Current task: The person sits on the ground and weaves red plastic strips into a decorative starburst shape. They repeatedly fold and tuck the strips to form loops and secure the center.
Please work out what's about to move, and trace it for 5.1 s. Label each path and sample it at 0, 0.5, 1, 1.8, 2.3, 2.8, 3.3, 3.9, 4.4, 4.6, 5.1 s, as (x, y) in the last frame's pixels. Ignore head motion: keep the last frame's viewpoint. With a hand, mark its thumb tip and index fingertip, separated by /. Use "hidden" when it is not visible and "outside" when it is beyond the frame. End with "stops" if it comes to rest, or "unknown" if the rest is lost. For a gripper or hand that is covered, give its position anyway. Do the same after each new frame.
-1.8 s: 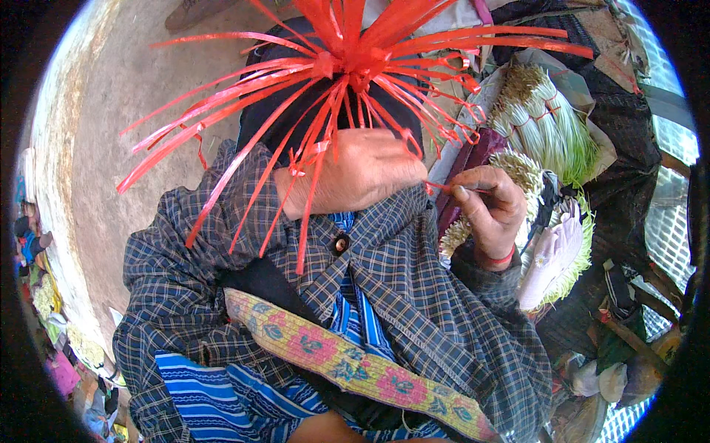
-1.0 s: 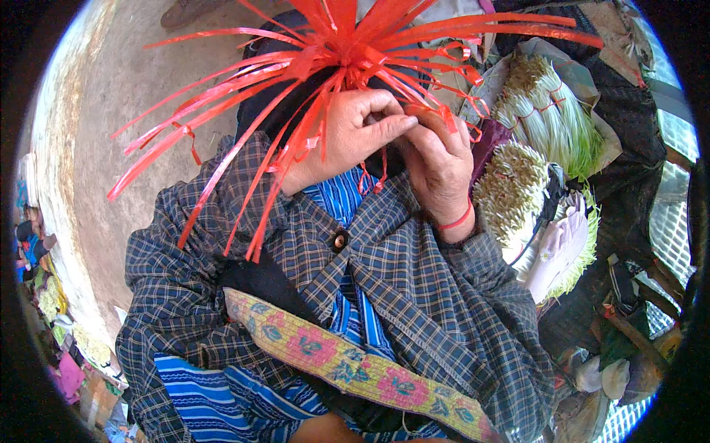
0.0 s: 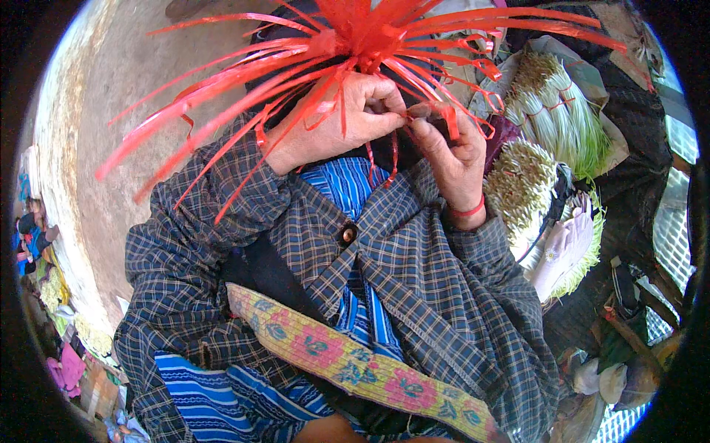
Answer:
left hand: (403, 123)/(400, 122) (392, 113)/(391, 105) (396, 118)/(399, 108) (388, 89)/(397, 94) (388, 104)/(390, 101) (388, 103)/(395, 98) (385, 99)/(390, 92) (387, 106)/(385, 100) (387, 115)/(384, 107) (386, 110)/(382, 103) (384, 115)/(388, 103)
right hand: (411, 125)/(417, 114) (412, 115)/(431, 89) (421, 104)/(420, 85) (406, 105)/(407, 90) (402, 110)/(402, 89) (398, 111)/(409, 100) (403, 110)/(410, 92) (402, 109)/(410, 97) (405, 103)/(419, 97) (402, 105)/(410, 91) (413, 94)/(420, 94)

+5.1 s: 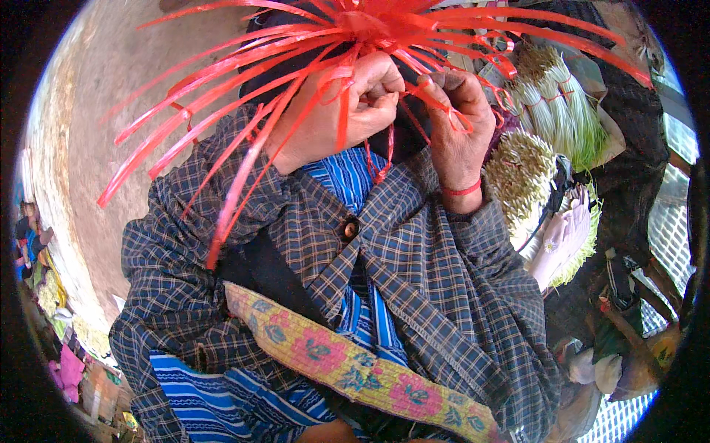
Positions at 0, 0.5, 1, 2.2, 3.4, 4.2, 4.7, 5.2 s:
left hand: (390, 104)/(394, 91) (397, 121)/(400, 114) (363, 255)/(388, 228) (338, 111)/(336, 67) (364, 171)/(389, 158) (362, 147)/(373, 131) (350, 110)/(349, 103) (352, 106)/(351, 104)
right hand: (420, 82)/(427, 83) (427, 95)/(428, 97) (567, 408)/outside (516, 287)/(487, 295) (454, 205)/(437, 145) (443, 175)/(429, 167) (365, 134)/(365, 123) (363, 122)/(370, 111)

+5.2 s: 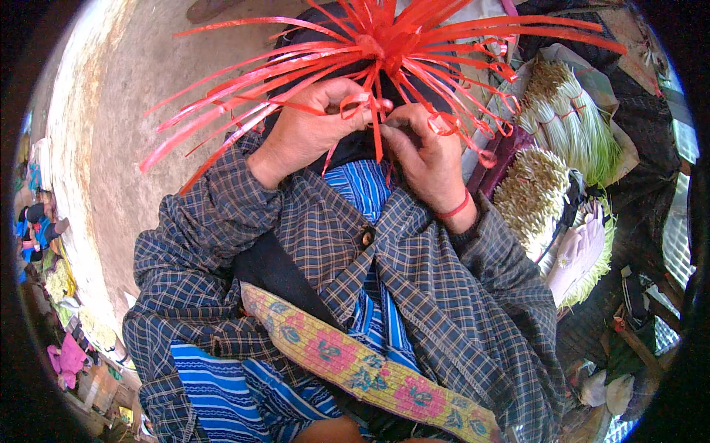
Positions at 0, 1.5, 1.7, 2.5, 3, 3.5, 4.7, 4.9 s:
left hand: (371, 117)/(371, 115) (367, 102)/(377, 106) (375, 120)/(378, 118) (373, 123)/(370, 114) (374, 119)/(374, 114) (366, 116)/(370, 110) (374, 107)/(369, 106) (378, 106)/(376, 98)
right hand: (382, 132)/(388, 122) (389, 123)/(385, 104) (390, 130)/(378, 107) (387, 120)/(392, 113) (384, 121)/(387, 114) (385, 123)/(387, 115) (394, 105)/(401, 96) (403, 97)/(410, 91)

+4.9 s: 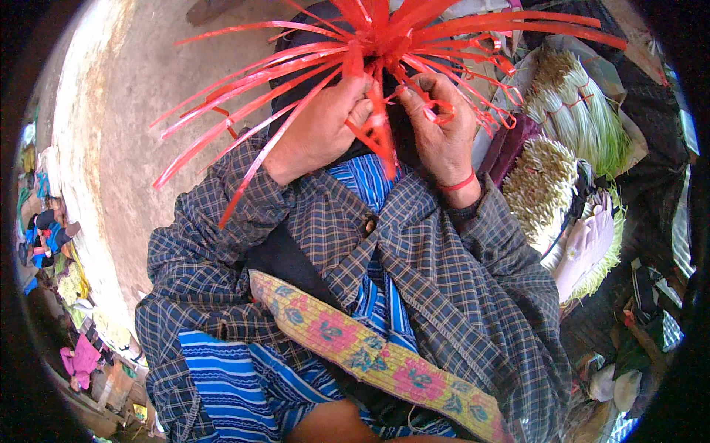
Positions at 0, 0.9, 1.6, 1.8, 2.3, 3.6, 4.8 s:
left hand: (379, 102)/(377, 95) (371, 104)/(370, 100) (373, 120)/(387, 105) (381, 147)/(401, 124) (373, 140)/(379, 129) (379, 124)/(384, 118) (382, 120)/(382, 116)
right hand: (404, 93)/(411, 86) (398, 108)/(397, 98) (409, 123)/(405, 101) (388, 193)/(377, 166) (411, 150)/(413, 135) (399, 148)/(401, 133) (393, 140)/(404, 126)

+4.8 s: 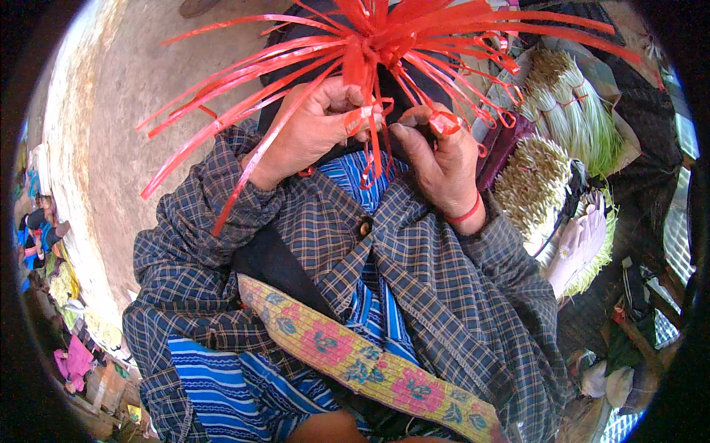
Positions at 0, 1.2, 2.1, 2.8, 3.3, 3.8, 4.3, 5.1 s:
left hand: (378, 116)/(378, 111) (382, 132)/(374, 129) (376, 109)/(375, 110) (381, 108)/(388, 105) (382, 114)/(380, 109) (381, 119)/(379, 117) (382, 117)/(379, 116) (374, 132)/(373, 127)
right hand: (389, 136)/(400, 122) (389, 122)/(387, 103) (390, 114)/(384, 98) (394, 115)/(399, 107) (401, 112)/(401, 95) (409, 101)/(408, 100) (402, 118)/(404, 106) (404, 115)/(406, 108)

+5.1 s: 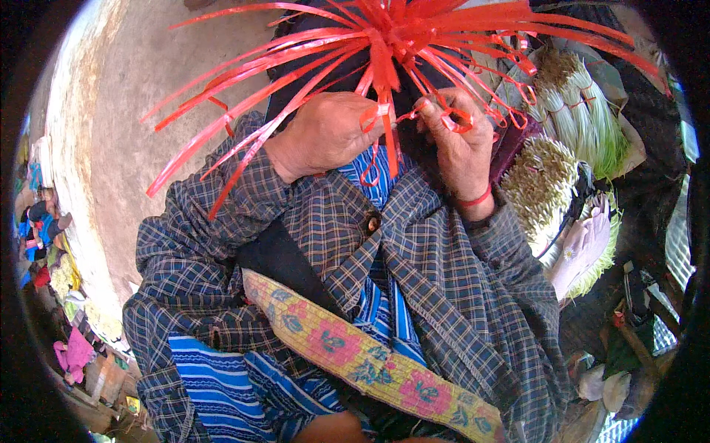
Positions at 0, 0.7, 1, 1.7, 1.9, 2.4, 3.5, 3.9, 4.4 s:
left hand: (385, 127)/(384, 122) (292, 110)/(292, 89) (334, 138)/(348, 116) (382, 140)/(399, 126) (378, 136)/(387, 119) (377, 124)/(379, 113) (398, 117)/(394, 114) (399, 114)/(391, 109) (395, 111)/(396, 105)
right hand: (416, 111)/(418, 104) (408, 144)/(399, 119) (391, 150)/(384, 121) (413, 164)/(411, 141) (411, 170)/(409, 151) (425, 164)/(413, 160) (406, 113)/(409, 109) (402, 112)/(412, 92) (409, 109)/(408, 100)

